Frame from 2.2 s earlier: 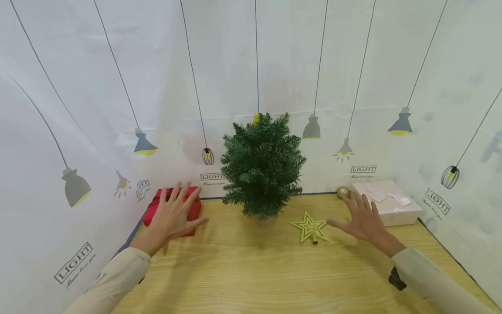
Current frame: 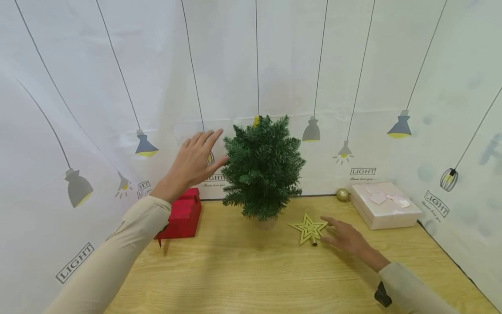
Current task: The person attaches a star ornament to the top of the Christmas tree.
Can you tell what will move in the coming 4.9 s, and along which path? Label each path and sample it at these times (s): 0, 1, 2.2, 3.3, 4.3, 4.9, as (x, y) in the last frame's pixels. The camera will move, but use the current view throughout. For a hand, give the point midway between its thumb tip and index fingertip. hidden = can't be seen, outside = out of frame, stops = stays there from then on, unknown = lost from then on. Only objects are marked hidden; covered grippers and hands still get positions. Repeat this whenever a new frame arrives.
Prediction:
gold star tree topper: (309, 229) (309, 229) (313, 228) (317, 217) (324, 197) (330, 182)
left hand: (227, 145) (239, 134) stops
right hand: (317, 224) (316, 225) (319, 222) (324, 211) (334, 194) (339, 179)

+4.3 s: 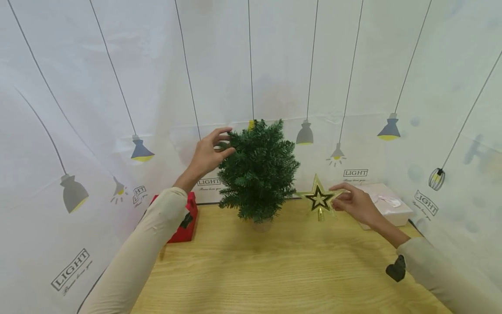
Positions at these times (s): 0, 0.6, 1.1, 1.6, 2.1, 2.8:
gold star tree topper: (318, 198) (324, 183) (325, 167) (325, 146) (319, 125) (307, 113)
right hand: (327, 194) (333, 180) (334, 166) (336, 146) (329, 126) (319, 113)

